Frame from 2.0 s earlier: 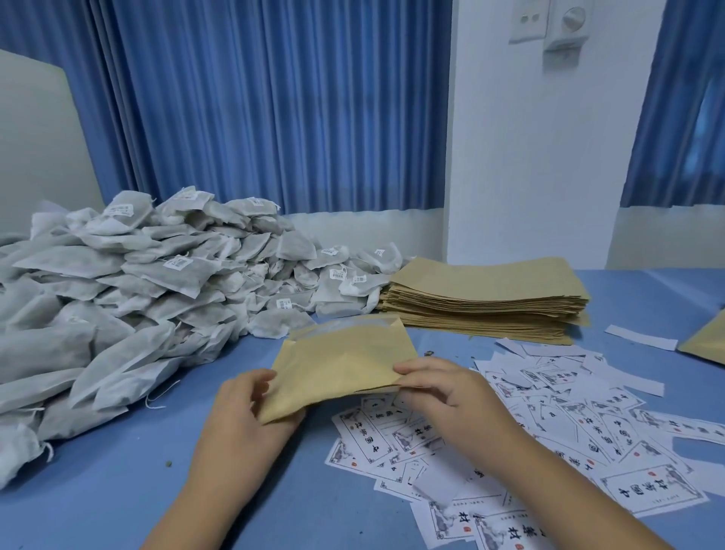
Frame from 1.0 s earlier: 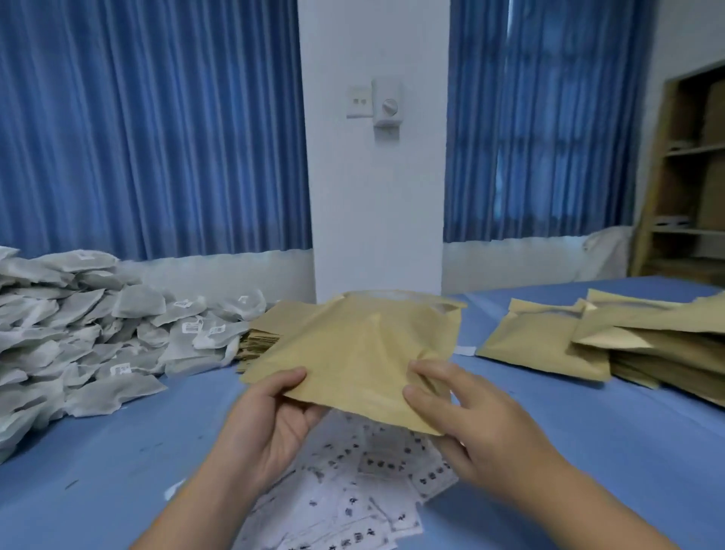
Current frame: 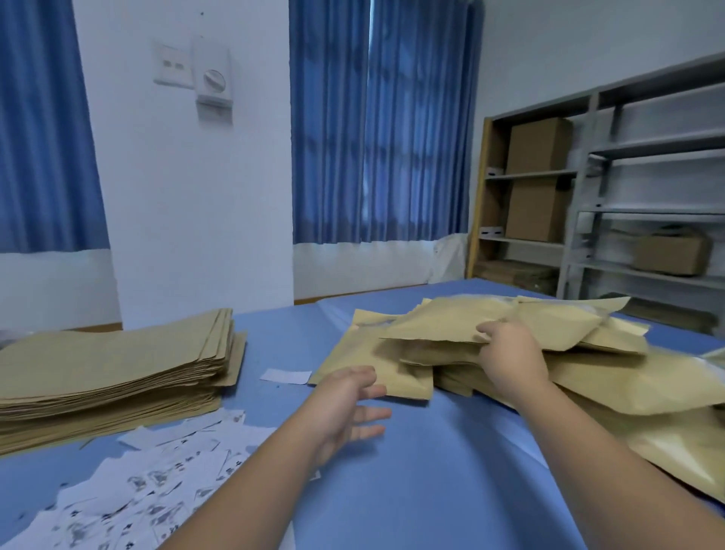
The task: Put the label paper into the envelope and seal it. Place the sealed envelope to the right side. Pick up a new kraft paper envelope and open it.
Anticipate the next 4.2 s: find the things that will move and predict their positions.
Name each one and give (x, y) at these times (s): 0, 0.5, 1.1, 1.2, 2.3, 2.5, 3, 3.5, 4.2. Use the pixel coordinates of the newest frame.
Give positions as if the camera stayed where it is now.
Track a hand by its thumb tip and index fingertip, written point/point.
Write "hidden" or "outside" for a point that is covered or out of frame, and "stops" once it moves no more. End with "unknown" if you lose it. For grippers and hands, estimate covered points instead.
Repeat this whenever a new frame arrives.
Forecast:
filled kraft paper envelope: (464, 320) (441, 316) (441, 316) (441, 316) hidden hidden hidden hidden hidden
kraft paper envelope: (119, 354) (119, 354) (119, 354) (119, 354) (5, 378) outside outside outside outside
left hand: (372, 374)/(377, 372) (310, 373)/(317, 373) outside outside outside outside outside outside outside
right hand: (495, 348)/(479, 325) (407, 359)/(402, 332) (153, 424)/(134, 393) (110, 430)/(98, 397) (8, 430)/outside outside outside outside outside

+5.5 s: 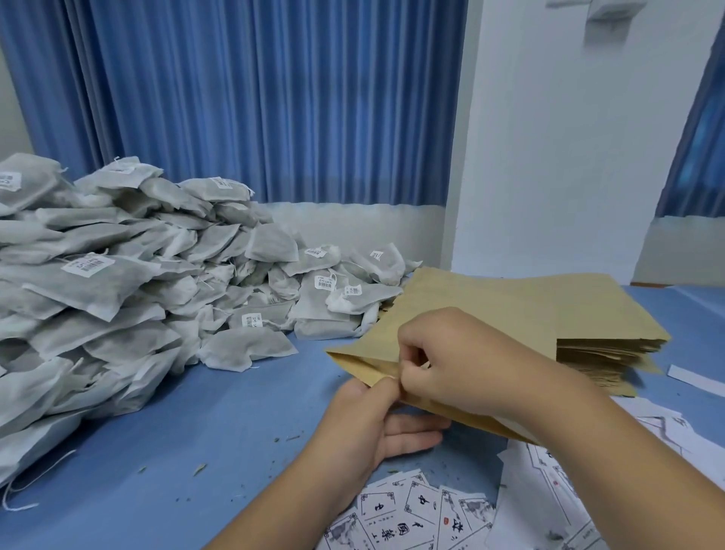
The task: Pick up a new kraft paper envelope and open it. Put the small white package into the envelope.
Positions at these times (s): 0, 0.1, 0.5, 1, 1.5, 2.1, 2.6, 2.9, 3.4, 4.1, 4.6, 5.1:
kraft paper envelope: (470, 329) (470, 328) (461, 327) (452, 333) (462, 331) (453, 336) (442, 330) (440, 344) (467, 334) (512, 317) stops
left hand: (410, 382)/(429, 370) (406, 386)/(426, 367) (398, 394)/(420, 367) (392, 395)/(413, 374) (399, 400)/(425, 369) (394, 385)/(425, 376) (358, 400)/(360, 394) (383, 393)/(381, 396) (367, 341)/(381, 347) (365, 312)/(344, 289) (338, 307)/(330, 313) (341, 296)/(331, 309)
right hand: (401, 367)/(411, 374) (399, 369)/(411, 378) (405, 365)/(413, 376) (377, 393)/(412, 398) (399, 361)/(417, 375) (389, 372)/(387, 363) (374, 367)/(372, 367) (440, 313)/(412, 310) (493, 318)/(451, 315) (514, 308)/(478, 298) (514, 308)/(481, 300) (512, 310)/(475, 303)

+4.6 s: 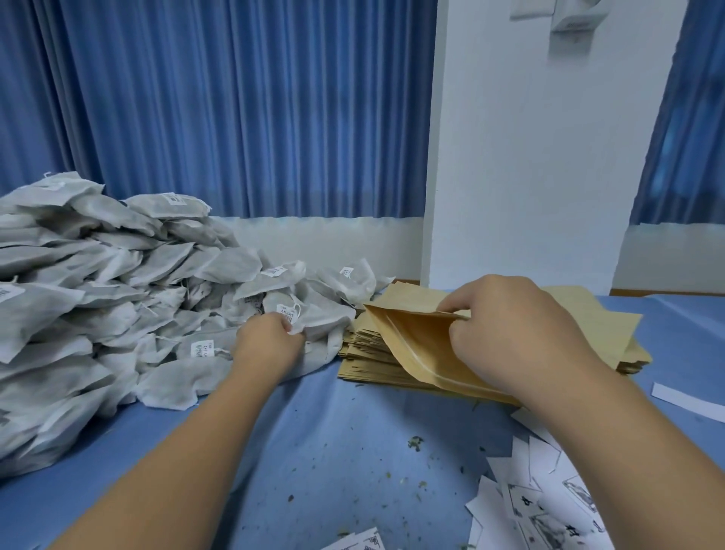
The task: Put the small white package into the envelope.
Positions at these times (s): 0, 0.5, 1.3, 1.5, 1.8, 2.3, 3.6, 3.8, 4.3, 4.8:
kraft paper envelope: (481, 342) (482, 345) (499, 346) (499, 345) (494, 345) (454, 351) (483, 348) (485, 349) (483, 350) (496, 345)
small white sachet: (312, 315) (325, 323) (442, 361) (447, 375) (443, 378) hidden (430, 367) (434, 366) (440, 368) hidden
small white sachet: (308, 356) (308, 356) (308, 356) (308, 356) (308, 356) (308, 356) (307, 355) (303, 363) (328, 410) (410, 364)
left hand: (299, 331)/(289, 338) (292, 322)/(280, 336) (398, 383)/(437, 338) (402, 393)/(439, 362) (429, 373)/(442, 341) (400, 389)/(413, 389) (291, 370)/(302, 306) (299, 386)/(297, 325) (316, 429)/(343, 400) (404, 387)/(413, 338)
right hand: (478, 332)/(444, 323) (476, 334)/(438, 326) (482, 316)/(454, 320) (488, 313)/(452, 314) (454, 324)/(425, 328) (429, 313)/(399, 318) (454, 324)/(429, 321) (461, 329)/(433, 322) (464, 331)/(438, 327) (463, 320)/(441, 322)

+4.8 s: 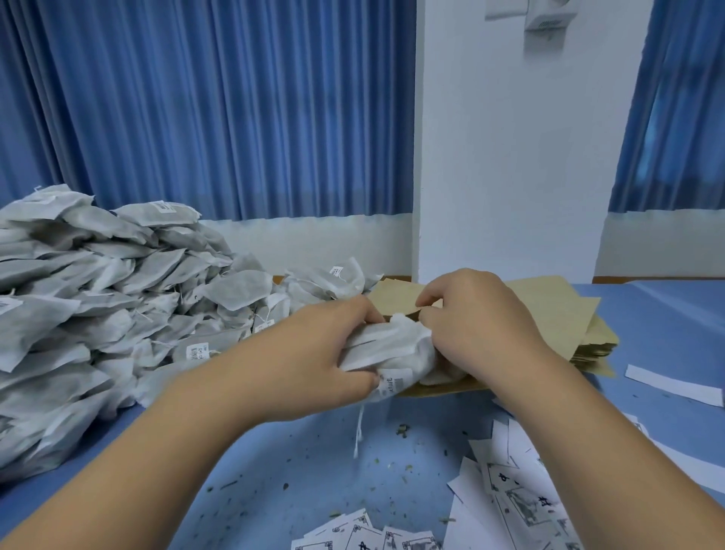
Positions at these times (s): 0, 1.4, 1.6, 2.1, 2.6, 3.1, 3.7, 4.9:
kraft paper envelope: (470, 335) (459, 319) (432, 307) (405, 308) (400, 330) (417, 338) (419, 339) (430, 330)
small white sachet: (387, 355) (442, 327) (445, 327) (428, 330) (412, 333) (398, 335) (400, 334) hidden
small white sachet: (164, 382) (164, 382) (164, 382) (164, 382) (164, 382) (164, 382) (223, 381) (430, 374)
left hand: (384, 376)/(391, 331) (451, 359)/(465, 332) (426, 369)/(451, 335) (399, 362)/(410, 325) (387, 379)/(405, 360) (409, 365)/(391, 375) (233, 391)/(228, 372) (401, 350)/(406, 350)
right hand: (439, 313)/(420, 315) (450, 271)/(417, 273) (435, 268)/(396, 267) (428, 281)/(393, 272) (405, 291)/(369, 293) (424, 305)/(396, 297) (429, 302)/(406, 296) (432, 289)/(408, 286)

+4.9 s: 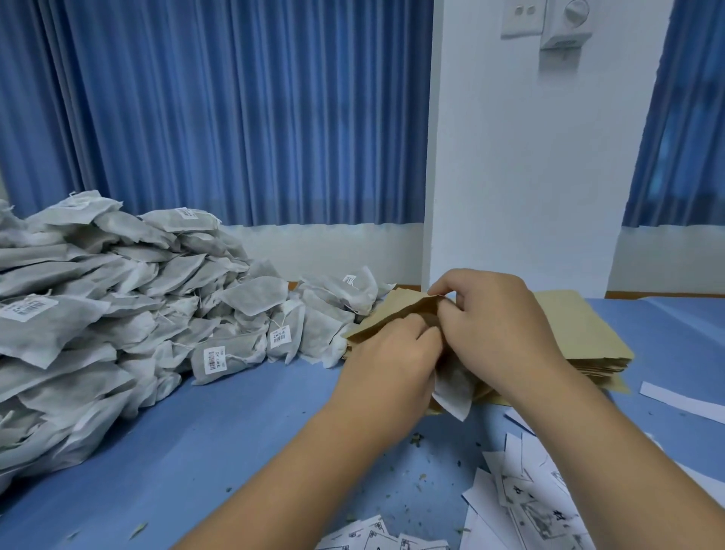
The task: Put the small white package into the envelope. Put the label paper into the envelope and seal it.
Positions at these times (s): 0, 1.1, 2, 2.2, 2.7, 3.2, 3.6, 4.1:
kraft paper envelope: (447, 340) (429, 349) (451, 358) (459, 361) (480, 363) (490, 372) (493, 380) (491, 374)
small white sachet: (453, 383) (425, 378) hidden hidden (463, 368) (471, 382) (473, 389) (477, 382)
printed white label paper: hidden hidden hidden hidden hidden hidden outside (523, 471)
left hand: (419, 359)/(423, 359) (389, 315)/(416, 320) (429, 324)/(448, 303) (438, 320)/(458, 306) (427, 318)/(451, 303) (429, 328)/(465, 327) (431, 335)/(473, 345) (436, 337)/(466, 325)
right hand: (450, 301)/(427, 297) (426, 304)/(415, 285) (451, 394)/(428, 390) (439, 360)/(438, 353) (501, 468)/(450, 454) outside/(432, 540) outside (530, 478)/(532, 482)

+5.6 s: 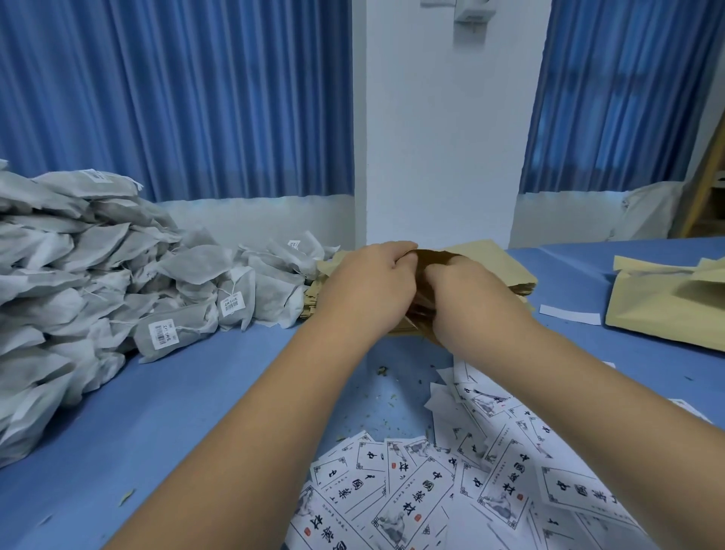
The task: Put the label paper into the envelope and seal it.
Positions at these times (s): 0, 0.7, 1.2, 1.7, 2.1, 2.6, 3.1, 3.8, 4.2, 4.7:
kraft paper envelope: (421, 289) (431, 282) (438, 295) (420, 314) (356, 379) (329, 411) (332, 395) (350, 404) (345, 409) (348, 415)
small white sachet: hidden hidden (433, 284) (424, 319) hidden hidden hidden hidden hidden hidden
printed white label paper: (420, 314) (410, 314) (415, 302) (394, 327) hidden hidden hidden hidden hidden hidden
left hand: (405, 254)/(413, 267) (393, 239)/(410, 231) (378, 276)/(416, 261) (344, 317)/(402, 274) (245, 445)/(304, 397) (328, 535)/(344, 455) (276, 519)/(282, 489) (251, 486)/(249, 482) (225, 498)/(239, 495) (265, 523)/(273, 516)
right hand: (426, 303)/(421, 299) (424, 310)/(401, 299) (498, 374)/(475, 330) (478, 390)/(457, 345) (437, 452)/(423, 450) (436, 496)/(427, 489) (437, 446)/(434, 465) (468, 447)/(465, 446) (456, 461)/(452, 465) (459, 491)/(433, 495)

